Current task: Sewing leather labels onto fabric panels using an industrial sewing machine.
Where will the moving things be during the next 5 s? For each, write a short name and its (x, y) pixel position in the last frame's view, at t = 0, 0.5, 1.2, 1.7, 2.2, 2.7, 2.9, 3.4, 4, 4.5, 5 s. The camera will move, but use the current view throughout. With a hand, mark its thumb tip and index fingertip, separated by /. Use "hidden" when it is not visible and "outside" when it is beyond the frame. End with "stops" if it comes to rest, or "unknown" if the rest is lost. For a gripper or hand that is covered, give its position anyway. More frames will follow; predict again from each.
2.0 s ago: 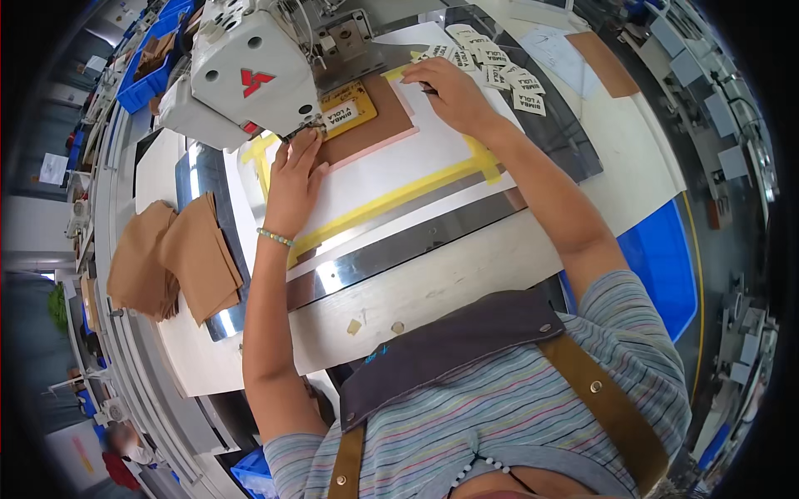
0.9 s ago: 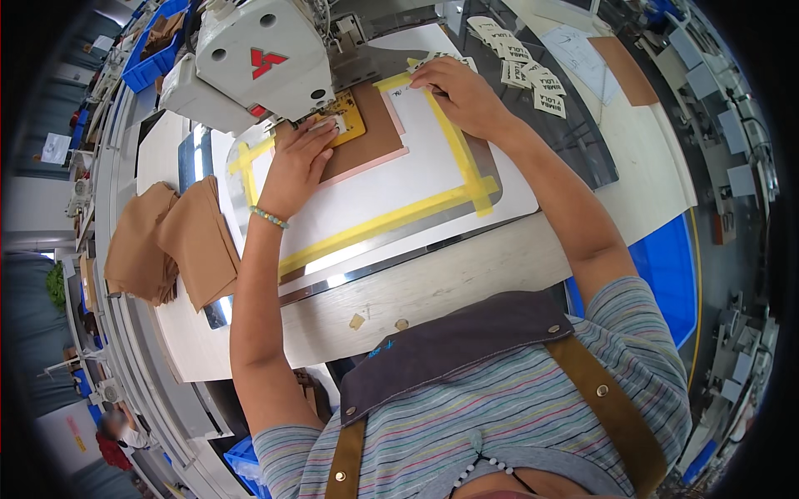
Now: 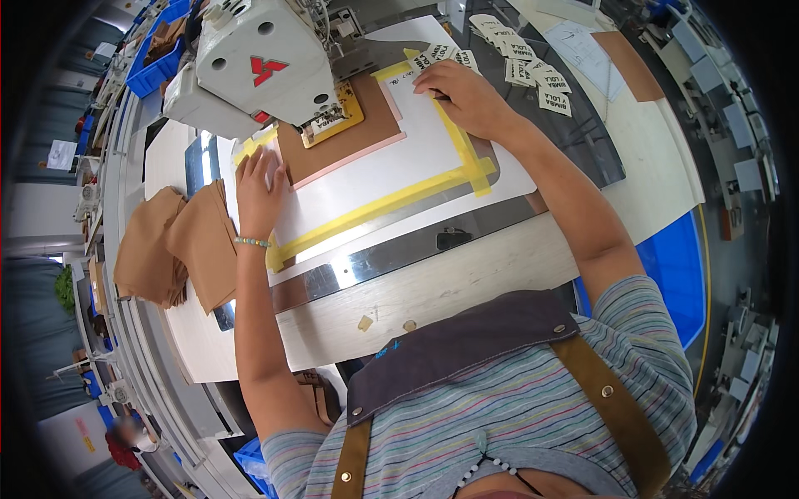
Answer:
brown fabric panel with label: (340, 132) (340, 132) (360, 135) (303, 176) (281, 239) (211, 396) (263, 413) stops
brown fabric panel: (204, 245) (204, 245) (204, 245) (204, 245) (204, 245) (204, 245) (204, 245) (204, 245) (206, 246) (146, 229) (267, 204)
black thread snips: (439, 95) (440, 90) (423, 107) (409, 121) (417, 120) (424, 119) (416, 123) (416, 139) (410, 142) (410, 141) (393, 165)
left hand: (278, 169)/(269, 153) (314, 170)/(294, 147) (307, 143)/(316, 143) (286, 213)/(289, 202) (253, 275)/(253, 263) (215, 428)/(215, 430) (280, 432)/(277, 438) (240, 386)/(225, 397) (236, 276)/(229, 270) (140, 241)/(149, 245) (314, 221)/(307, 207)
right hand: (435, 97)/(422, 91) (438, 94)/(421, 89) (389, 119)/(355, 113) (401, 133)/(398, 117) (338, 167)/(344, 155) (406, 131)/(406, 114) (400, 135)/(399, 119) (405, 146)/(397, 129) (402, 153)/(398, 138) (400, 152)/(396, 137) (385, 183)/(374, 160)

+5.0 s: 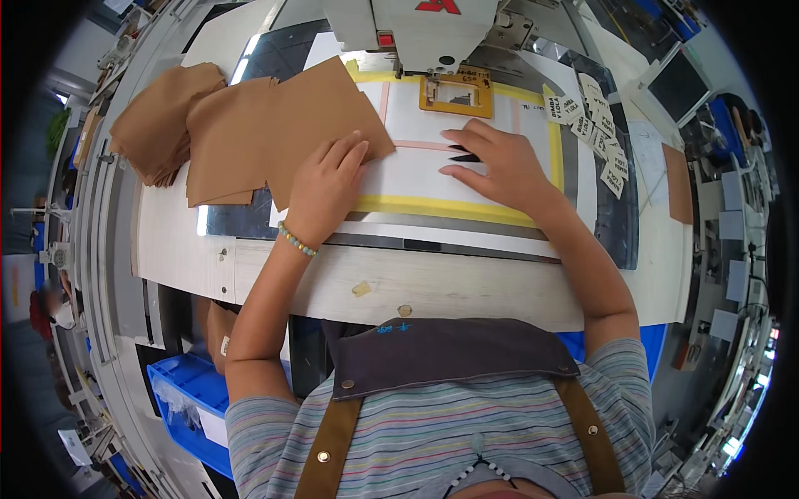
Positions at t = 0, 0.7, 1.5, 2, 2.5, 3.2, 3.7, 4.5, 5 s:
brown fabric panel: (322, 125) (371, 101) (466, 114) (467, 117) (476, 116) stops
white printed label: (561, 109) (561, 109) (561, 109) (561, 109) (561, 109) (566, 103) (523, 98) (449, 96) (455, 97)
black thread snips: (467, 155) (424, 154) (509, 189) (511, 195) (510, 199) (547, 124) (552, 98) (464, 114) (494, 112)
left hand: (360, 166)/(362, 149) (323, 165)/(333, 147) (387, 168)/(396, 134) (377, 166)/(388, 136) (379, 167)/(389, 134) (378, 165)/(387, 136) (417, 153)/(427, 119) (395, 125)/(393, 94) (426, 128)/(435, 102)
right hand: (451, 167)/(451, 142) (441, 143)/(434, 140) (517, 178)/(504, 151) (517, 183)/(501, 157) (515, 188)/(500, 160) (560, 132)/(553, 109) (554, 104)/(553, 95) (473, 119)/(461, 102) (503, 112)/(488, 95)

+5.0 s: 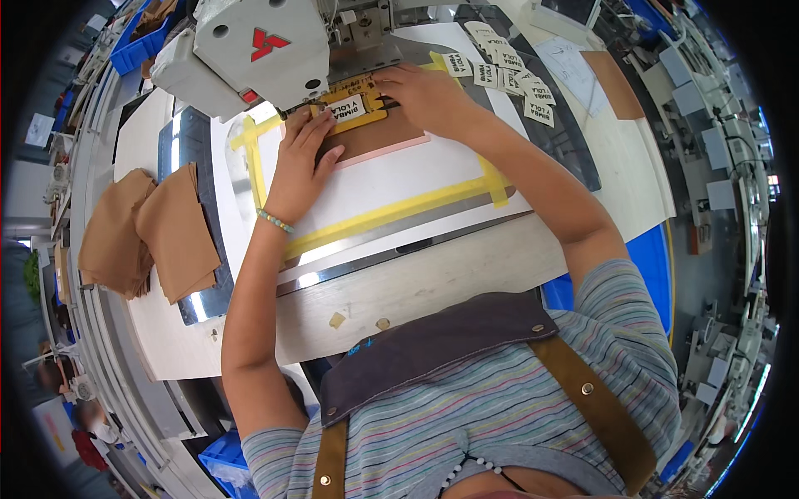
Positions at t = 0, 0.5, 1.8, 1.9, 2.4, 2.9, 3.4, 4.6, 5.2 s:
brown fabric panel: (358, 127) (358, 127) (358, 127) (358, 127) (358, 127) (358, 127) (358, 127) (340, 126) (340, 127)
white printed label: (346, 109) (349, 108) (337, 114) (336, 113) (336, 114) (335, 112) (334, 98) (317, 117) (319, 117)
black thread snips: (391, 104) (396, 113) (373, 128) (372, 128) (370, 127) (368, 126) (359, 115) hidden hidden
left hand: (334, 149)/(331, 121) (338, 147)/(337, 117) (328, 149)/(322, 120) (320, 149)/(313, 118) (322, 155)/(318, 120) (328, 156)/(319, 123) (301, 143)/(297, 119) (320, 150)/(321, 122) (320, 148)/(321, 125)
right hand: (400, 99)/(378, 90) (404, 105)/(381, 97) (378, 120)/(342, 117) (377, 122)/(342, 117) (375, 119)/(343, 118) (376, 118)/(340, 117) (372, 107)/(341, 102) (457, 61)/(442, 53) (457, 62)/(442, 55)

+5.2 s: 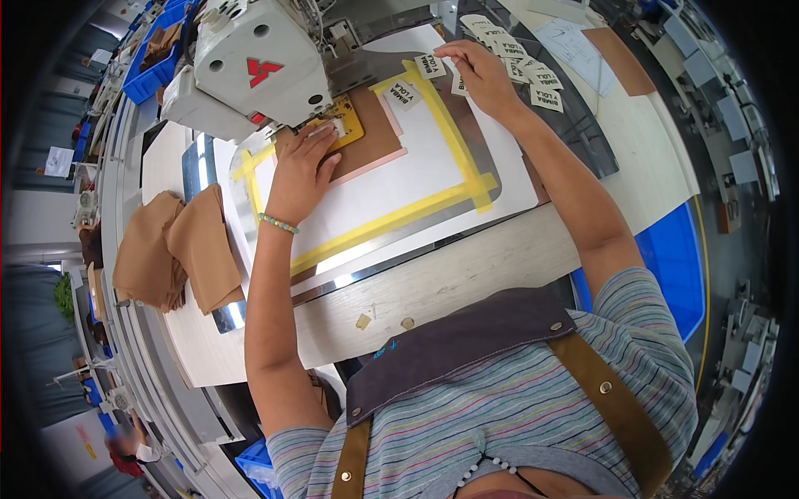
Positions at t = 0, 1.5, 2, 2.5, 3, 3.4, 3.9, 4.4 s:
brown fabric panel: (350, 136) (370, 122) (357, 132) (289, 206) (268, 255) (223, 401) (301, 401) (301, 401)
white printed label: (331, 128) (353, 120) (349, 119) (275, 205) (259, 250) (222, 403) (289, 410) hidden
black thread snips: hidden (432, 98) (388, 135) (391, 119) (417, 109) (435, 102) (428, 112) (429, 103)
left hand: (335, 158)/(334, 136) (327, 161)/(315, 143) (324, 146)/(325, 150) (256, 253)/(260, 245) (229, 298)/(227, 283) (234, 421)/(223, 427) (276, 423)/(266, 440) (241, 281)/(235, 262)
right hand: (457, 58)/(441, 53) (445, 92)/(415, 82) (398, 130)/(365, 124) (383, 131)/(376, 111) (338, 158)/(337, 150) (419, 114)/(417, 97) (414, 123)/(410, 107) (410, 113)/(408, 94)

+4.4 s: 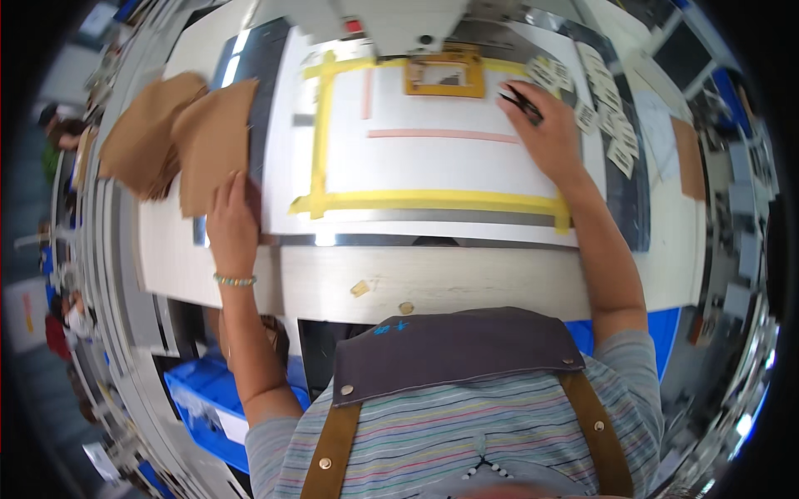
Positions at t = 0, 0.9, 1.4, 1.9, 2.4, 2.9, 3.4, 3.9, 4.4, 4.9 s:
brown fabric panel: (215, 143) (213, 129) (210, 135) (215, 135) (214, 139) (242, 130) (235, 79) (342, 104) (379, 95) (441, 94)
black thread snips: (523, 105) (523, 103) (528, 102) (482, 138) hidden hidden hidden (394, 176) (423, 145) (514, 155)
left hand: (241, 196)/(241, 174) (194, 180)/(197, 171) (182, 165)/(186, 156) (222, 160)/(229, 150) (229, 162)/(229, 149) (221, 157)/(219, 145) (225, 60)/(229, 55) (327, 161)/(332, 123) (350, 162)/(353, 126) (386, 160)/(395, 122)
right hand: (501, 104)/(507, 85) (501, 100)/(502, 87) (505, 99)/(507, 86) (461, 144)/(462, 110) (316, 204)/(300, 199) (320, 212)/(298, 198) (327, 208)/(302, 190) (411, 166)/(401, 158) (441, 135)/(434, 130) (526, 154)/(509, 129)

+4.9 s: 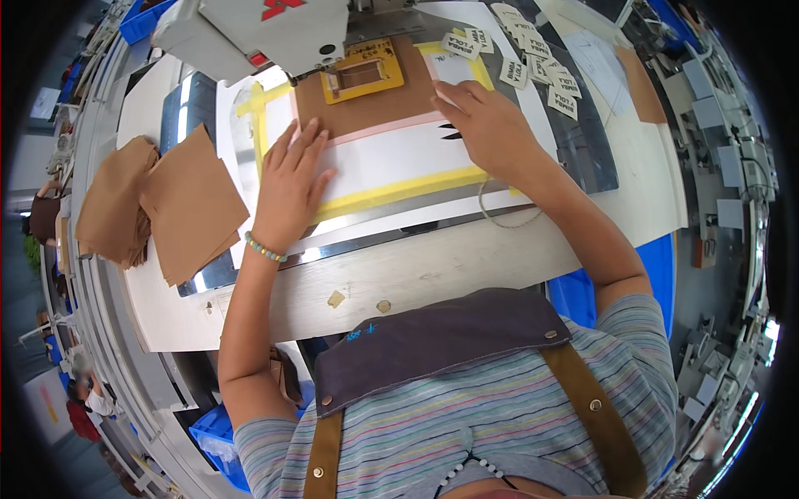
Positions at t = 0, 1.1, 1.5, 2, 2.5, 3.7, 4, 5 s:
white printed label: (461, 45) (461, 45) (461, 45) (456, 44) (361, 81) (350, 85) (350, 84) (348, 67)
black thread snips: (452, 131) (454, 154) (455, 155) (461, 66) (380, 103) (384, 105) (380, 100) (370, 84)
left hand: (329, 172)/(327, 133) (312, 177)/(309, 145) (312, 176)/(309, 146) (311, 177)/(309, 147) (323, 167)/(327, 132) (318, 117)/(324, 95) (293, 135)/(298, 114) (306, 127)/(308, 104)
right hand: (464, 127)/(440, 107) (456, 147)/(430, 120) (461, 148)/(437, 122) (479, 62)/(473, 59) (392, 89)/(382, 84) (385, 99)/(353, 89) (386, 92)/(356, 90) (384, 78)/(357, 74)

